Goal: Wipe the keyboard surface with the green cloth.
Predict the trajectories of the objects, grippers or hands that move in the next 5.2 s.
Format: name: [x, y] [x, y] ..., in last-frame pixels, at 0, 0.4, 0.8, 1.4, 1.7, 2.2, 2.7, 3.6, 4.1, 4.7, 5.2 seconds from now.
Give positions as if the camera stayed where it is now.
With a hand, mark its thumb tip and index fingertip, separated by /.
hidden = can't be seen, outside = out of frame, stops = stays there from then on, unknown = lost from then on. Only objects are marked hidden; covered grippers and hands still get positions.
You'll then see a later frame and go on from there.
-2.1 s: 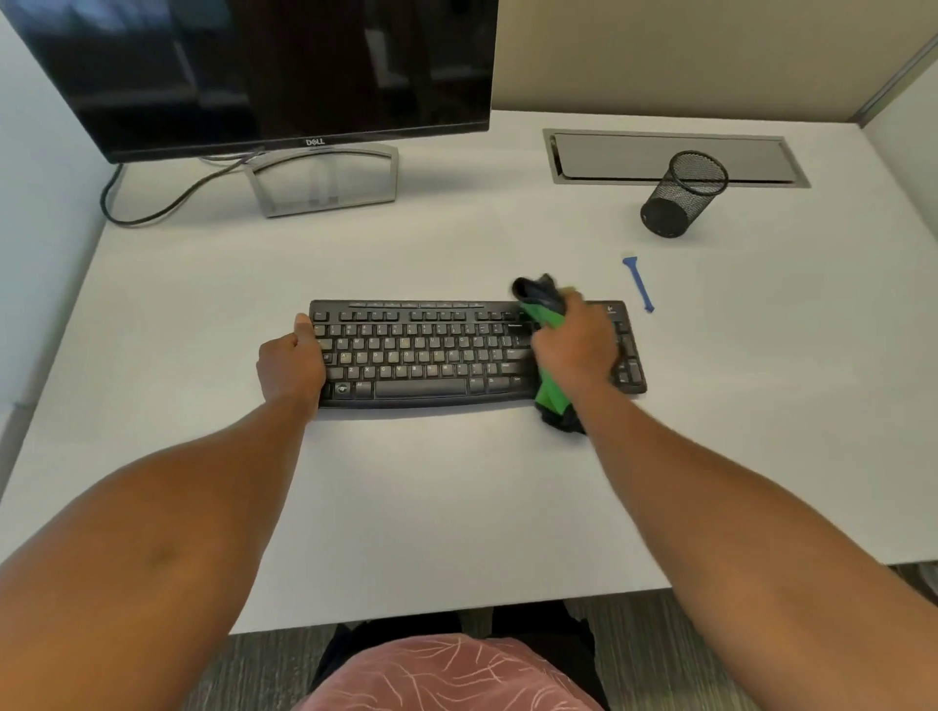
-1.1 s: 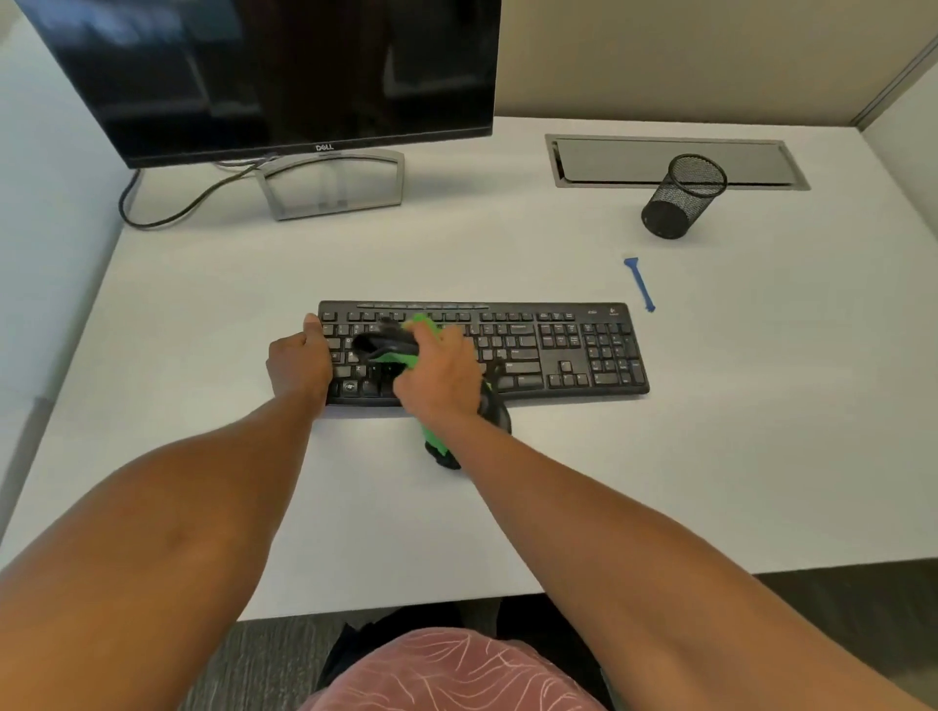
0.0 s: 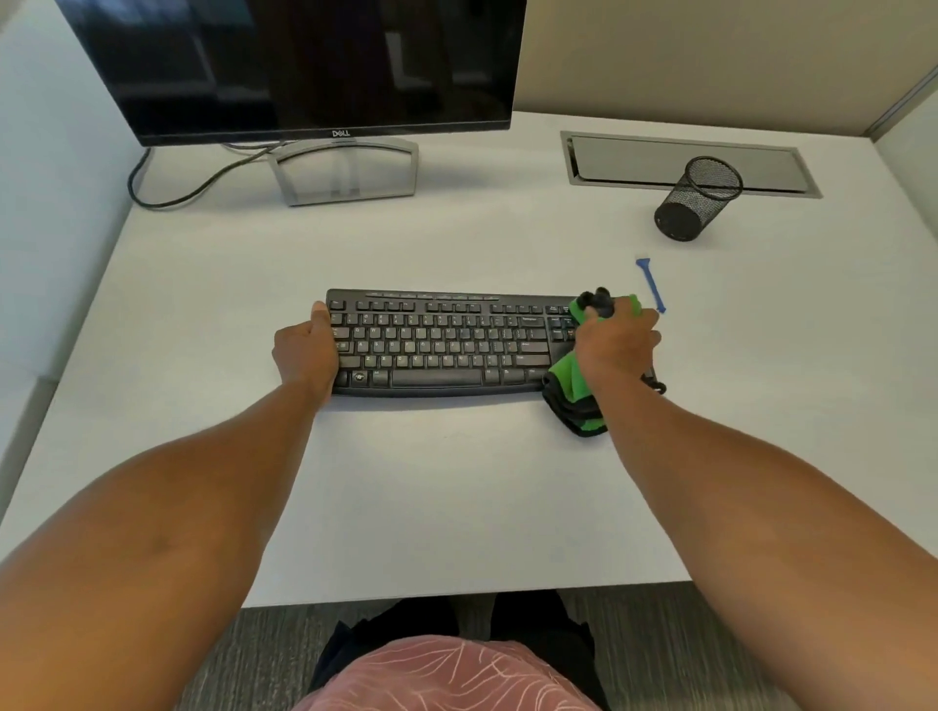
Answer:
green cloth with black trim: [592, 367] [605, 360] [452, 319] [403, 326] [401, 334] [479, 354] [640, 364] [725, 398] [642, 378] [601, 354] [443, 336]
black keyboard: [488, 343] [488, 343] [488, 343] [488, 343] [488, 343] [488, 343] [488, 343] [481, 342] [466, 296] [526, 257] [530, 233]
left hand: [318, 304]/[328, 342] [317, 306]/[324, 345] [317, 306]/[329, 344] [326, 324]/[325, 348] [329, 334]/[336, 343] [319, 301]/[336, 338] [320, 304]/[337, 341] [312, 292]/[344, 309] [286, 254]/[319, 270] [327, 223]/[360, 238] [324, 214]/[357, 227]
right hand: [597, 309]/[617, 309] [616, 307]/[648, 309] [408, 307]/[420, 274] [358, 313]/[363, 282] [339, 348]/[349, 320] [453, 385]/[445, 357] [629, 326]/[655, 316] [725, 381]/[761, 393] [630, 357]/[663, 350] [586, 318]/[601, 317] [421, 314]/[440, 323]

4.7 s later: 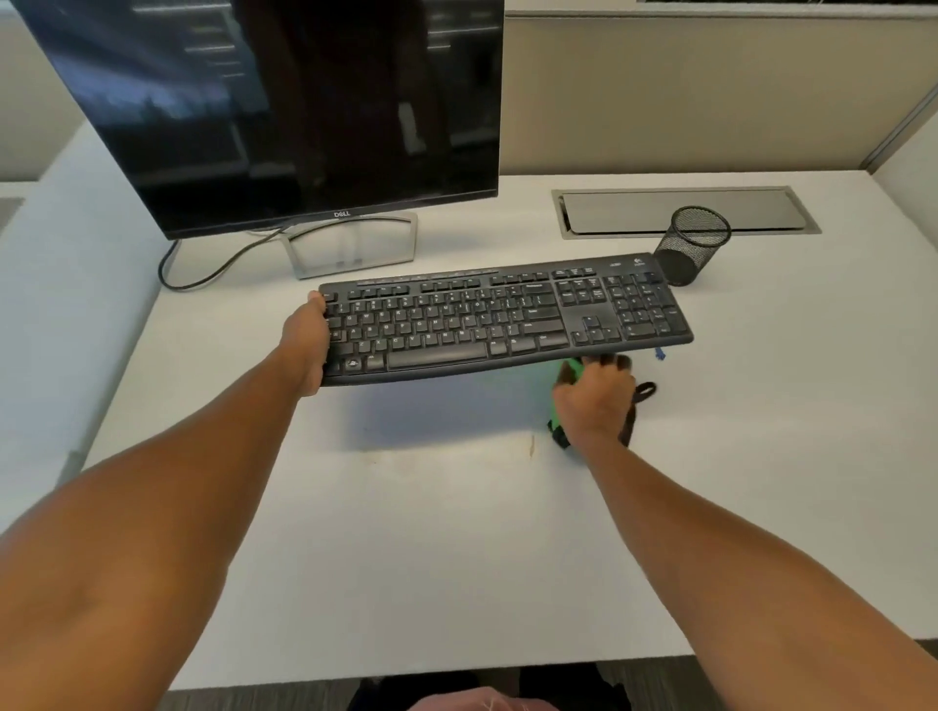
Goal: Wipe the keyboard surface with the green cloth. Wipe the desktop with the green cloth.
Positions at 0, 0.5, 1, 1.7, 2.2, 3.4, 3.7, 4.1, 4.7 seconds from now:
green cloth with black trim: [586, 403] [431, 393] [473, 371] [475, 379] [466, 423] [430, 491] [436, 485] [578, 450] [609, 467]
black keyboard: [498, 318] [502, 296] [495, 286] [489, 291] [504, 326] [496, 371] stops
left hand: [313, 298]/[344, 309] [311, 289]/[342, 299] [305, 285]/[338, 292] [298, 292]/[332, 299] [324, 307]/[359, 318] [335, 334]/[343, 365] [344, 345]/[345, 368] [343, 344]/[334, 361] [607, 481]/[598, 422]
right hand: [568, 369]/[583, 366] [408, 374]/[428, 380] [472, 325]/[455, 335] [456, 364]/[460, 346] [468, 424]/[437, 388] [432, 519]/[406, 465] [440, 503]/[420, 452] [580, 451]/[562, 409] [582, 459]/[583, 416]

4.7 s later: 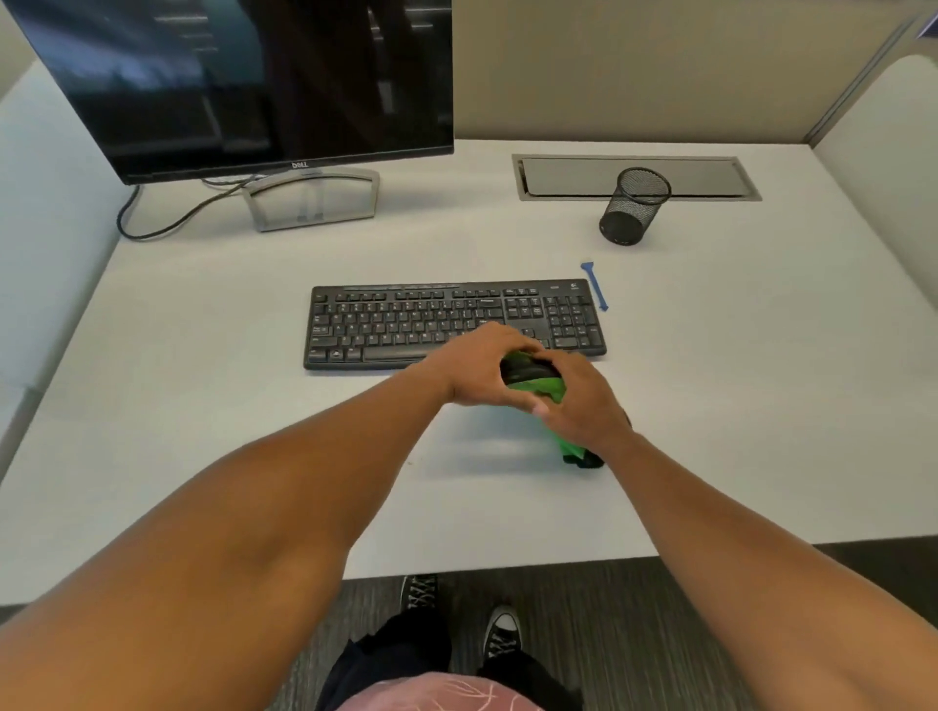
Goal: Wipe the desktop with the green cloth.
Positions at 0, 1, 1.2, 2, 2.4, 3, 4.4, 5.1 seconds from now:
green cloth with black trim: [554, 400] [514, 415] [500, 418] [360, 406] [336, 408] [352, 472] [413, 529] [172, 622]
left hand: [548, 407]/[546, 359] [480, 388]/[498, 373] [466, 401]/[484, 388] [319, 404]/[325, 385] [298, 395]/[297, 372] [317, 477]/[327, 434] [367, 514]/[389, 493] [106, 632]/[120, 596]
right hand: [531, 396]/[535, 357] [507, 411]/[521, 384] [493, 414]/[504, 391] [359, 426]/[362, 379] [345, 399]/[332, 379] [360, 469]/[332, 434] [415, 533]/[406, 490] [171, 628]/[150, 589]

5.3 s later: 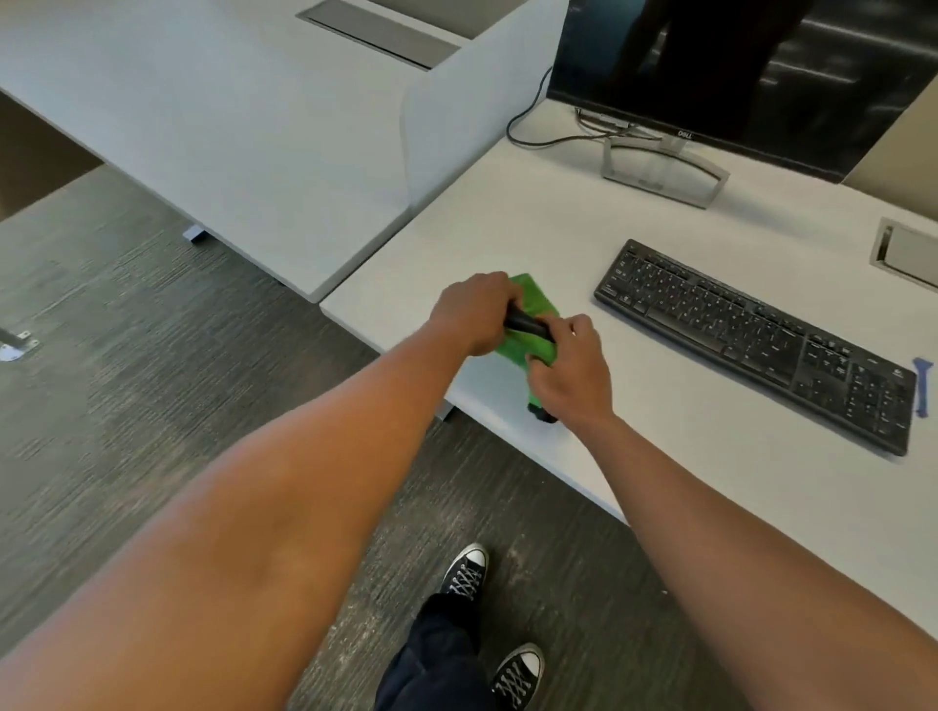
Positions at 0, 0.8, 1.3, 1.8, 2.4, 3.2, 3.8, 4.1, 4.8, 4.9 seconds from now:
green cloth with black trim: [528, 342] [501, 260] [354, 343] [526, 382] outside outside outside outside outside outside
left hand: [493, 322]/[510, 312] [489, 278]/[505, 268] [327, 342]/[338, 337] [482, 355]/[481, 344] [787, 625]/[759, 589] [937, 710]/[913, 664] outside outside outside outside
right hand: [533, 359]/[538, 324] [492, 305]/[513, 270] [362, 378]/[351, 339] [529, 381]/[501, 349] [841, 609]/[779, 580] outside/[931, 678] outside outside outside outside

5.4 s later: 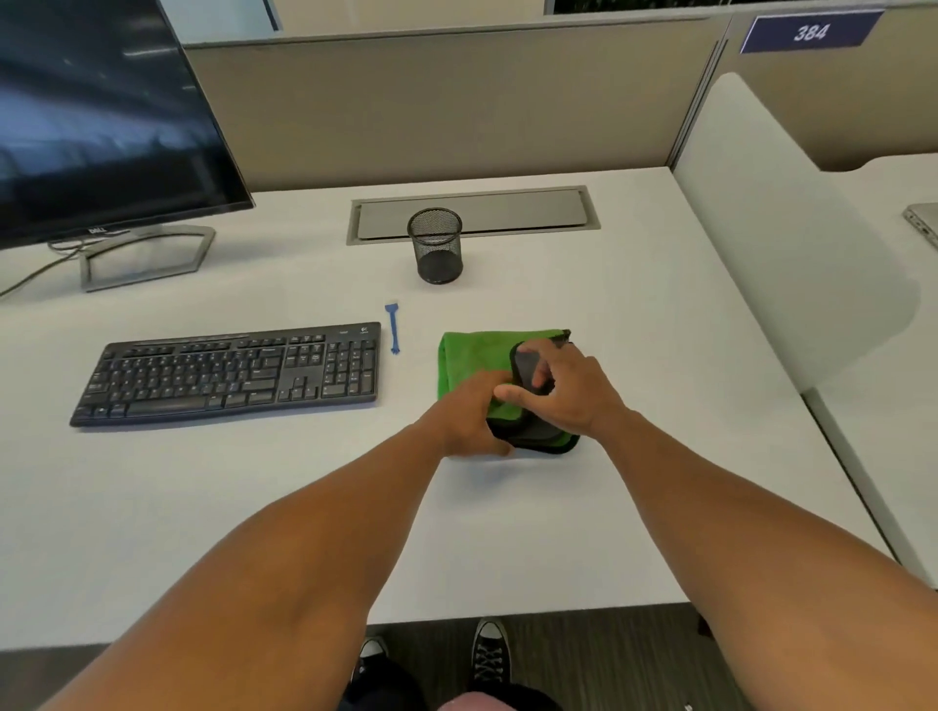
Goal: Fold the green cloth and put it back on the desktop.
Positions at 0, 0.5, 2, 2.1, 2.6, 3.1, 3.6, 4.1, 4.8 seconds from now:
small blue brush: [393, 325] [393, 325] [393, 325] [393, 325] [389, 321] [379, 280] [390, 209] [419, 188] [433, 233]
left hand: [514, 452]/[514, 384] [531, 424]/[525, 422] [372, 304]/[367, 287] [372, 306]/[366, 292] [382, 299]/[370, 306] [373, 255]/[373, 261] [388, 183]/[387, 187] [424, 171]/[418, 172] [437, 213]/[431, 216]
right hand: [499, 391]/[520, 357] [541, 417]/[551, 417] [389, 314]/[401, 310] [385, 317]/[399, 310] [384, 307]/[398, 304] [383, 261]/[382, 258] [397, 186]/[394, 181] [429, 174]/[428, 179] [439, 216]/[442, 216]

